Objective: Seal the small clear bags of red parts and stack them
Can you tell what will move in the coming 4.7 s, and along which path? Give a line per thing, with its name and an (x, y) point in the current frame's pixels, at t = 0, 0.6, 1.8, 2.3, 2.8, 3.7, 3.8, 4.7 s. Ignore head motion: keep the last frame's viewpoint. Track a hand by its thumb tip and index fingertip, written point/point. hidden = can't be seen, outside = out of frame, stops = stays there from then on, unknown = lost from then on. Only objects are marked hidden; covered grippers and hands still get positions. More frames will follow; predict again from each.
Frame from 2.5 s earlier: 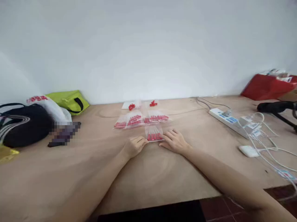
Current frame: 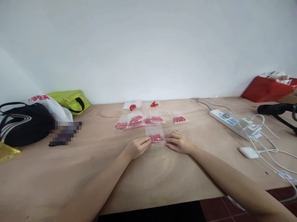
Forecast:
small clear bag of red parts: (156, 135) (155, 134) (156, 133) (158, 134) (174, 114) (175, 117) stops
small clear bag of red parts: (156, 118) (156, 118) (156, 118) (156, 118) (156, 118) (157, 118) (158, 122) (154, 133)
left hand: (148, 145)/(152, 143) (147, 144)/(150, 145) (148, 143)/(150, 144) (148, 143)/(151, 142) (147, 142)/(151, 141) (146, 141)/(149, 140) (146, 141)/(150, 136) (147, 141)/(148, 141)
right hand: (167, 145)/(165, 142) (165, 141)/(166, 143) (164, 139)/(165, 140) (165, 140)/(162, 141) (181, 119)/(180, 119) (167, 124)/(164, 125) (168, 128)/(165, 130) (164, 140)/(164, 143)

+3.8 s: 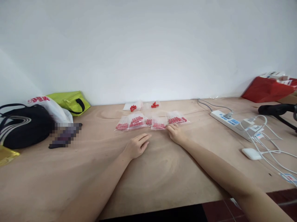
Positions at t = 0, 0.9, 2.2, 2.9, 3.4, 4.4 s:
small clear bag of red parts: (159, 123) (155, 134) (156, 134) (155, 134) (157, 135) (170, 117)
left hand: (148, 142)/(152, 137) (149, 142)/(150, 143) (150, 143)/(150, 143) (149, 143)/(150, 144) (149, 144)/(151, 145) (152, 148)/(155, 141)
right hand: (170, 129)/(166, 131) (165, 141)/(166, 144) (167, 141)/(167, 143) (153, 141)/(155, 144) (168, 139)/(168, 142) (175, 117)/(177, 118)

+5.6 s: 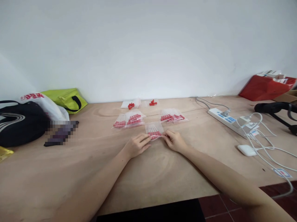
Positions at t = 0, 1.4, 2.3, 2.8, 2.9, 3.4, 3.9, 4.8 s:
small clear bag of red parts: (155, 131) (154, 131) (151, 129) (151, 129) (150, 129) (148, 130) (149, 131) (147, 126)
left hand: (150, 145)/(153, 139) (146, 140)/(149, 139) (144, 140)/(148, 138) (142, 138)/(147, 137) (140, 136)/(144, 135) (148, 139)/(150, 139) (144, 138)/(146, 138) (141, 134)/(141, 127)
right hand: (164, 137)/(163, 139) (164, 138)/(162, 139) (150, 138)/(151, 139) (152, 138)/(151, 138) (156, 137)/(155, 136) (151, 139)/(152, 140) (158, 138)/(156, 140) (155, 130)/(151, 131)

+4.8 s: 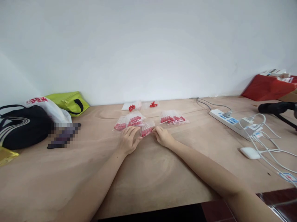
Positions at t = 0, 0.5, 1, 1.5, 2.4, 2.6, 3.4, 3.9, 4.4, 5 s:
small clear bag of red parts: (147, 128) (158, 118) (161, 117) stops
small clear bag of red parts: (135, 118) (135, 118) (136, 118) (153, 130) (151, 129) (151, 129) (151, 129) (151, 128) (151, 122) (155, 117)
small clear bag of red parts: (135, 123) (135, 123) (135, 123) (135, 123) (135, 123) (135, 123) (135, 123) (135, 123) (136, 121) (141, 126)
left hand: (141, 137)/(141, 129) (139, 134)/(138, 128) (138, 120)/(138, 120) (148, 136)/(150, 137) (145, 138)/(146, 139) (147, 138)/(150, 136) (147, 137)/(149, 137) (140, 133)/(140, 136) (135, 128)/(135, 121) (138, 134)/(144, 131)
right hand: (155, 132)/(152, 133) (165, 121)/(162, 118) (168, 133)/(167, 133) (163, 136)/(161, 129) (161, 135)/(163, 138) (160, 135)/(162, 138) (159, 136)/(157, 138) (164, 133)/(161, 136) (159, 126)/(160, 127) (161, 134)/(159, 131)

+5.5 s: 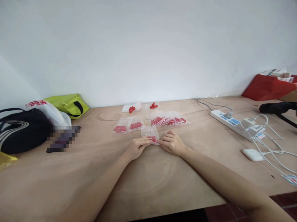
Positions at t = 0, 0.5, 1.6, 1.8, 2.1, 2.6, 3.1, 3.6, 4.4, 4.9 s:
small clear bag of red parts: (151, 136) (152, 136) (149, 135) (149, 135) (150, 134) (150, 134) (151, 120) stops
small clear bag of red parts: (135, 124) (135, 124) (135, 124) (135, 124) (135, 124) (135, 124) (135, 124) (135, 123) (149, 138) (153, 137)
left hand: (149, 143)/(154, 142) (146, 145)/(148, 144) (143, 144)/(146, 144) (142, 144)/(146, 144) (143, 143)/(145, 144) (138, 138)/(142, 136) (141, 138)/(140, 132) (133, 130)/(135, 129) (147, 149)/(150, 149) (150, 147)/(152, 142)
right hand: (160, 143)/(158, 143) (161, 141)/(161, 143) (149, 142)/(150, 144) (156, 139)/(157, 142) (162, 137)/(162, 139) (159, 138)/(159, 140) (155, 122)/(156, 122) (159, 134)/(159, 135) (162, 152)/(159, 145) (163, 142)/(160, 143)

